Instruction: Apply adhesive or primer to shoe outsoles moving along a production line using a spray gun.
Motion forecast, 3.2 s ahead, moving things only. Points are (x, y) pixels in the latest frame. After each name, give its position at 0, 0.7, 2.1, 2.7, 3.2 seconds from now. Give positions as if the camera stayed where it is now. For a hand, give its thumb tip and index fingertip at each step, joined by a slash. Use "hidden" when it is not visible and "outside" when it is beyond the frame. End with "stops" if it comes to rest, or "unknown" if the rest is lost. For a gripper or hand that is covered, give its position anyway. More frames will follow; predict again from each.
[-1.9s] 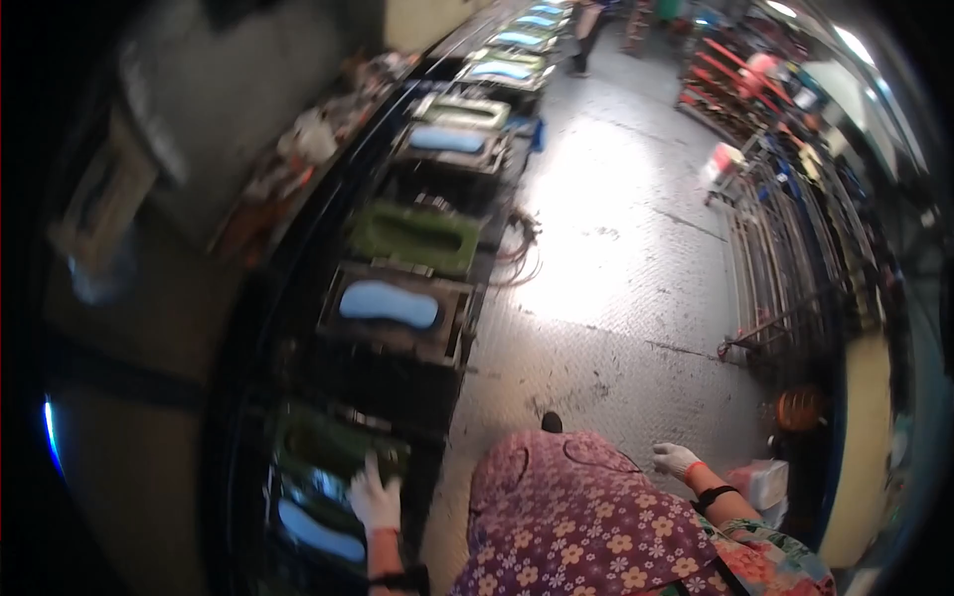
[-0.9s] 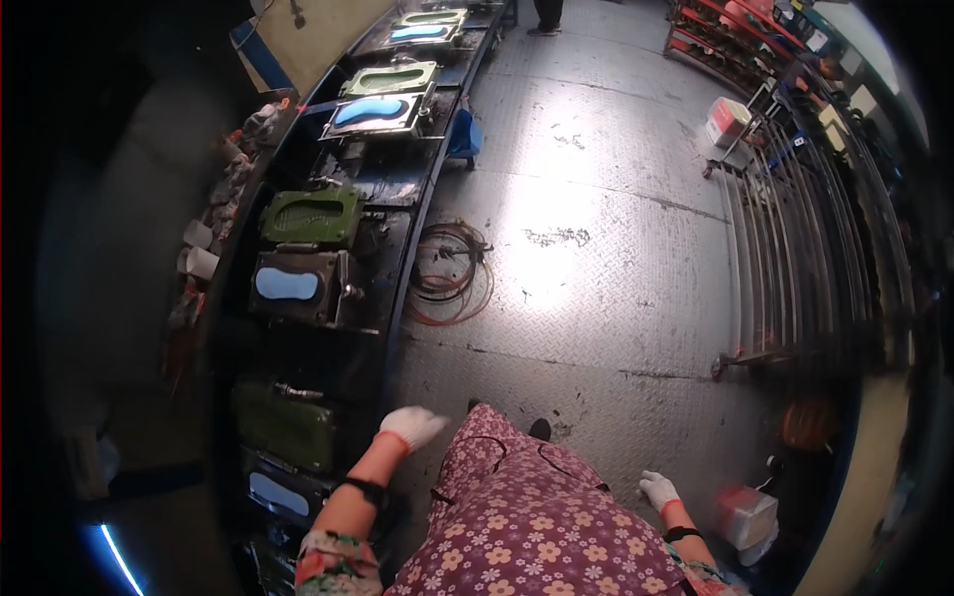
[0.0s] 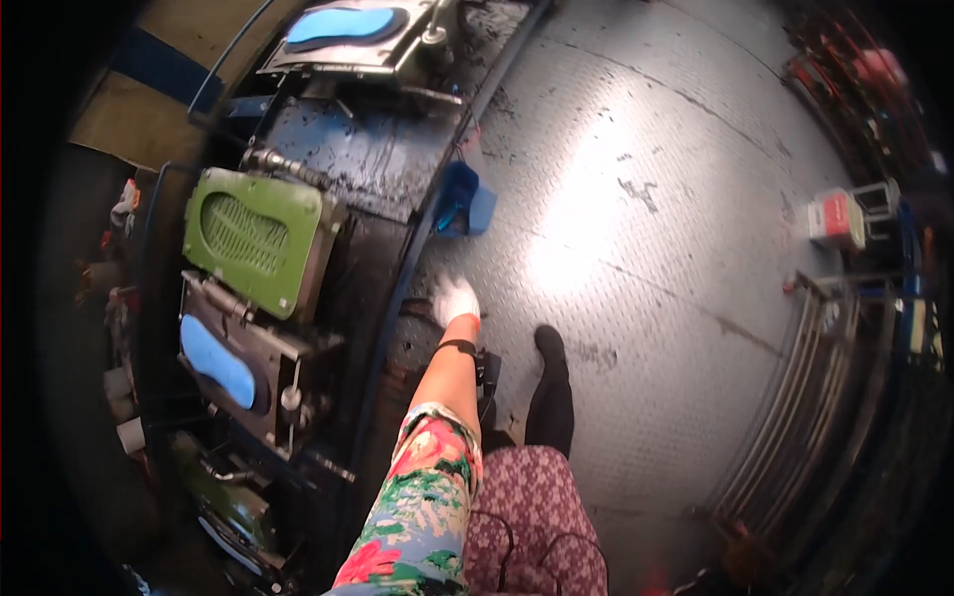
left hand: (458, 276)/(441, 270) (482, 216)/(488, 223) outside unknown
right hand: outside (724, 567)/(712, 569) unknown

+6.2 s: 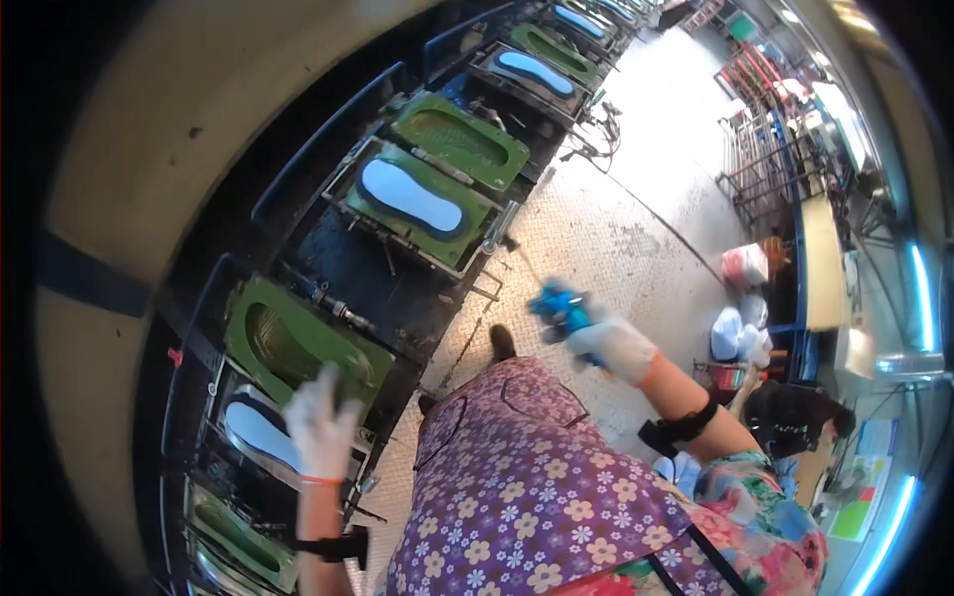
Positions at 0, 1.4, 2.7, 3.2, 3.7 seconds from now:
blue spray gun: (563, 313) (515, 62) (661, 79) outside (665, 71)
yellow air hose: (528, 265) (595, 114) (648, 64) (653, 61) (658, 59)
green hinged mold frame: (303, 349) (449, 180) hidden hidden hidden
green hinged mold frame: (461, 140) (411, 67) hidden (596, 26) hidden
green hinged mold frame: (556, 55) (556, 55) (549, 12) (556, 15) (563, 19)
left hand: (346, 409)/(331, 376) (438, 13)/(412, 12) (580, 3)/outside unknown
right hand: (570, 352)/(547, 291) (534, 83)/(504, 62) (676, 85)/(646, 73) outside (676, 74)/(650, 66)

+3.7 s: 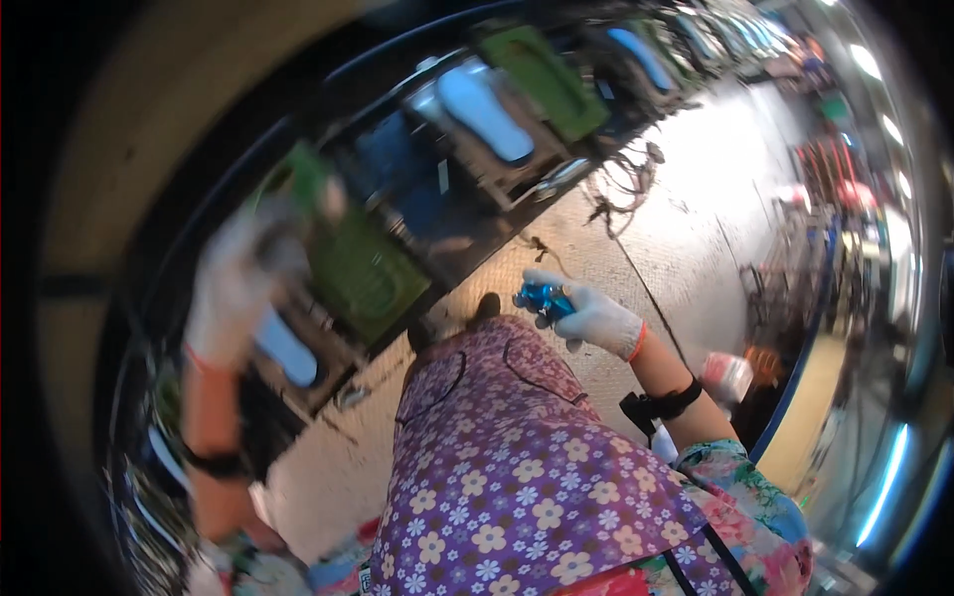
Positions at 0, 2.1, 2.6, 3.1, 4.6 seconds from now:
blue spray gun: (546, 301) (254, 153) (418, 257) (385, 167) (272, 232)
yellow air hose: (556, 259) (395, 224) hidden hidden (419, 310)
green hinged mold frame: (546, 82) (216, 141) (221, 145) (192, 114) (195, 84)
left hand: (286, 249)/(288, 205) (157, 126)/(131, 150) (125, 103)/(127, 130) (104, 138)/(120, 131) (127, 94)/(151, 74)
right hand: (557, 324)/(526, 273) (273, 175)/(248, 132) (452, 264)/(391, 233) (402, 208)/(380, 108) (280, 248)/(278, 184)

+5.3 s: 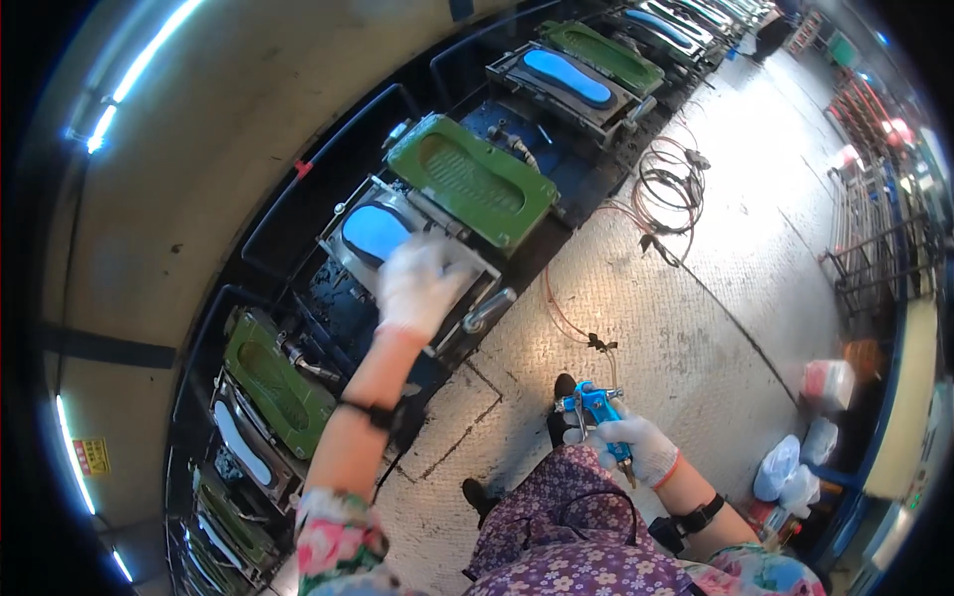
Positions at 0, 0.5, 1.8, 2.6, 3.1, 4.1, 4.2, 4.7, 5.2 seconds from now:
blue spray gun: (598, 416) (675, 272) hidden (744, 149) (747, 103) (671, 55) (693, 65) (675, 25) (685, 7)
yellow air hose: (611, 370) (611, 235) outside (756, 186) (715, 104) (700, 81) (703, 82) (718, 68) hidden
green hinged mold frame: (473, 182) (445, 156) (343, 69) (457, 139) (457, 139) (457, 139) (457, 139) (457, 139) hidden
green hinged mold frame: (604, 55) (604, 55) (604, 55) (604, 55) (599, 61) outside outside outside (581, 2)
left hand: (465, 273)/(447, 261) (484, 197)/(467, 182) (304, 24)/(298, 25) (552, 195)/(523, 198) (640, 113)/(625, 101) outside outside outside outside
right hand: (602, 430)/(582, 395) (692, 291)/(652, 252) unknown

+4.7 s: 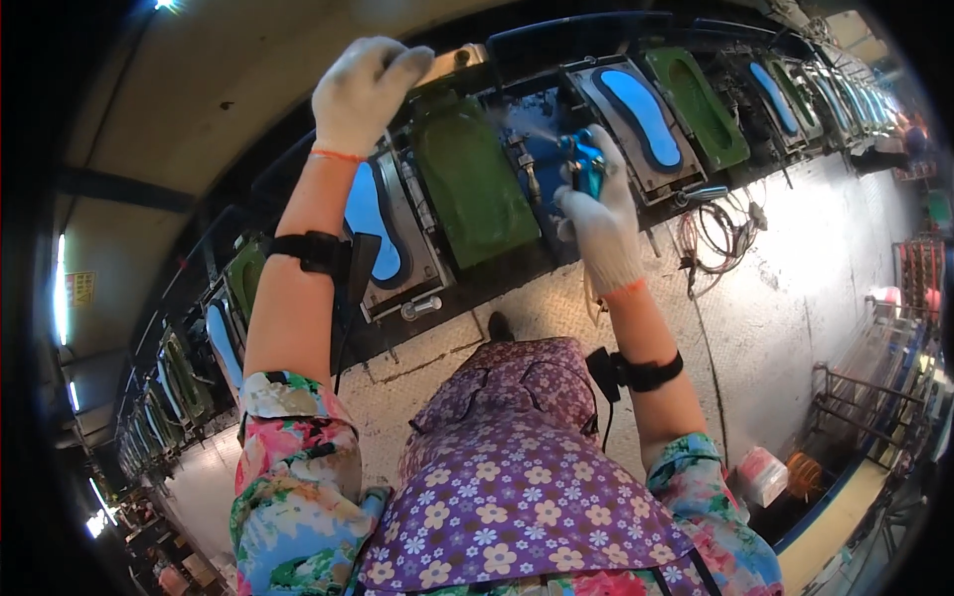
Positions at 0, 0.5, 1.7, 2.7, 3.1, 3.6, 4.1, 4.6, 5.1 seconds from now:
blue spray gun: (586, 165) (544, 183) (766, 374) (791, 120) (751, 82) (792, 67) (808, 7) (796, 99) (739, 53)
yellow air hose: (592, 302) hidden (726, 386) (816, 209) (788, 194) (820, 149) (842, 113) (807, 127) (778, 140)
green hinged mold frame: (432, 74) (432, 86) (490, 172) hidden hidden hidden hidden hidden hidden
green hinged mold frame: (696, 106) (696, 106) (696, 106) (697, 19) (695, 12) outside outside (704, 20) (733, 23)
left hand: (424, 60)/(404, 58) (424, 52)/(403, 59) (608, 217)/(585, 204) outside outside outside outside outside outside
right hand: (575, 195)/(595, 135) (518, 233)/(540, 141) (764, 380)/(770, 355) (795, 137)/(787, 103) (757, 91)/(746, 67) (796, 84)/(785, 52) (811, 29)/outside (802, 114)/(785, 80) (747, 72)/(730, 43)

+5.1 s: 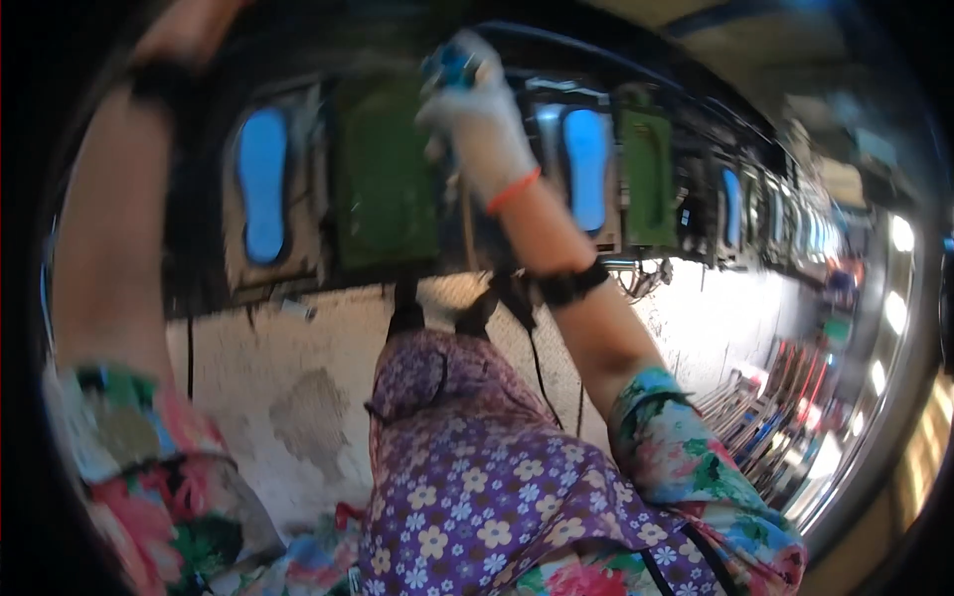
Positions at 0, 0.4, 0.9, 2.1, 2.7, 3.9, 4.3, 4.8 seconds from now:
blue spray gun: (450, 72) (608, 330) (690, 350) (714, 194) (839, 223) (748, 351) (772, 338) (804, 231)
yellow air hose: (468, 231) (594, 270) (677, 301) (716, 278) (813, 289) (740, 315) (764, 346) (788, 297)
green hinged mold frame: (380, 22) (429, 160) (500, 181) (500, 181) hidden hidden hidden hidden
green hinged mold frame: (647, 176) (647, 176) (648, 179) hidden (740, 102) (748, 230) stops
green hinged mold frame: (753, 212) (753, 212) (753, 212) (753, 212) (753, 212) (753, 212) (751, 223) (774, 153)
left hand: outside (382, 274)/(392, 233) (636, 259)/(637, 237) unknown
right hand: (430, 109)/(456, 53) (616, 352)/(593, 304) (698, 364)/(679, 331) (717, 205)/(712, 174) (830, 234)/(843, 193) (750, 359)/(746, 337) (775, 345)/(769, 324) (801, 241)/(806, 222)

